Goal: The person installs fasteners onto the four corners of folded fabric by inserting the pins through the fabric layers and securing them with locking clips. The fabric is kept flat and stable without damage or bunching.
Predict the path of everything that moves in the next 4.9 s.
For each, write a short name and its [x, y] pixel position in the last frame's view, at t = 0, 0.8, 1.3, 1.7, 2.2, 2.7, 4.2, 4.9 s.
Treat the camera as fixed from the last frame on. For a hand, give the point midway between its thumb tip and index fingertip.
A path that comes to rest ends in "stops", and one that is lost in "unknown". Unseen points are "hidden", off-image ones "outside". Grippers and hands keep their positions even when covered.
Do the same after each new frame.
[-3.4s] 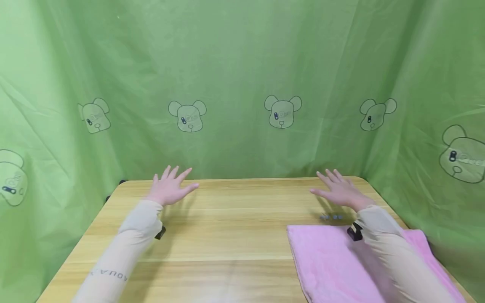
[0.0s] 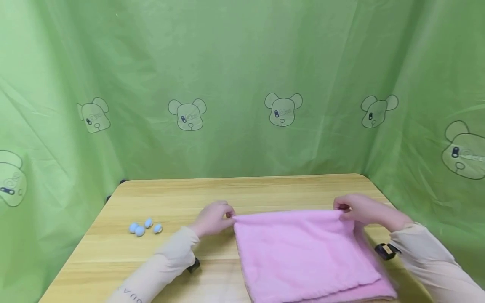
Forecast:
pink folded fleece cloth: [303, 255] [257, 239] [250, 226] [251, 229] [251, 229] [251, 229] [248, 225] [252, 229]
small blue-headed pin: [329, 215] [329, 215] [329, 215] [329, 215] [329, 215] [329, 215] [327, 217] [304, 197]
left hand: [248, 219] [207, 203] [205, 192] [207, 186] [221, 184] [255, 194] [293, 240] [278, 210]
right hand: [351, 215] [299, 200] [290, 191] [293, 186] [319, 191] [334, 210] [337, 216] [314, 196]

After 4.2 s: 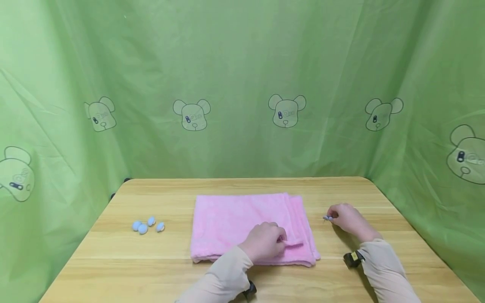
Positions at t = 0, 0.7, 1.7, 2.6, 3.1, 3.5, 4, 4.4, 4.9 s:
small blue-headed pin: [330, 219] [307, 198] [267, 211] [266, 208] [267, 206] hidden hidden hidden hidden
left hand: [295, 241] [280, 210] [267, 199] [275, 199] [275, 203] [280, 207] [237, 197] [188, 210] [176, 223]
right hand: [339, 218] [316, 197] [276, 209] [277, 206] [282, 199] [280, 199] [280, 207] stops

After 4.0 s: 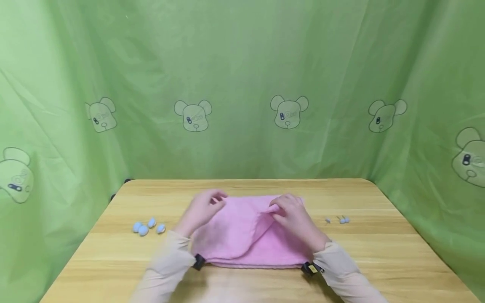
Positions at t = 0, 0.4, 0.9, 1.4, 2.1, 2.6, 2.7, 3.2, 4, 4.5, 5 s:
round blue locking cap: [161, 228] [161, 228] [161, 228] [163, 227] [182, 211] [222, 190] [228, 189] [250, 192] [266, 199] [265, 201] [266, 204]
left hand: [239, 199] [189, 212] [177, 224] [179, 226] [198, 209] [237, 189] [243, 187] [265, 189] [279, 197] [279, 199] [279, 201]

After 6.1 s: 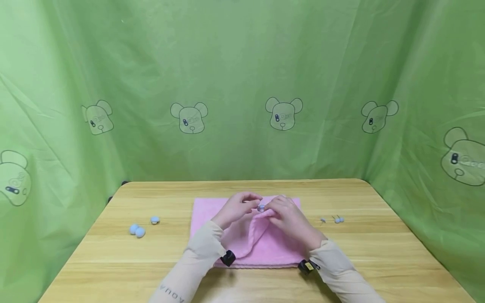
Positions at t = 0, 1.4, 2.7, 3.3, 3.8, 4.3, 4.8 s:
small blue-headed pin: [337, 221] [337, 221] [337, 221] [336, 220] [336, 221] [333, 219] [328, 209]
left hand: [273, 199] [276, 211] [241, 200] [256, 196] [299, 240] [304, 260] [301, 239]
right hand: [275, 213] [278, 213] [345, 211] [345, 220] [345, 220] [343, 217] [335, 206]

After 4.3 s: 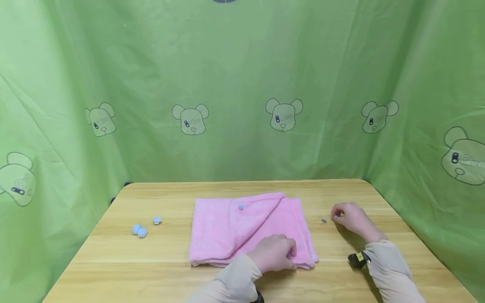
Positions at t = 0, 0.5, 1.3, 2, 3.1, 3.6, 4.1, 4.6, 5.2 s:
small blue-headed pin: [333, 219] [328, 209] [295, 207] [282, 218] hidden hidden hidden hidden hidden
left hand: [304, 260] [301, 238] [280, 209] [280, 209] [292, 212] [296, 214] [263, 203] [201, 200] [172, 214]
right hand: [343, 218] [336, 206] [305, 206] [292, 217] [295, 206] [294, 211] stops

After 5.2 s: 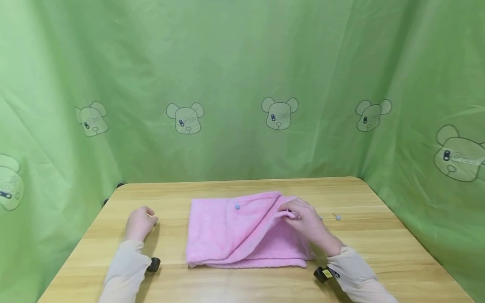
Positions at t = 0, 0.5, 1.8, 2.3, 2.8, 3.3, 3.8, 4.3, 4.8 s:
round blue locking cap: hidden [154, 219] [231, 185] [264, 196] [272, 202] [273, 204] [274, 207] stops
left hand: [168, 215] [170, 219] [246, 183] [276, 191] [283, 197] [284, 201] [285, 202] [286, 205] [282, 201]

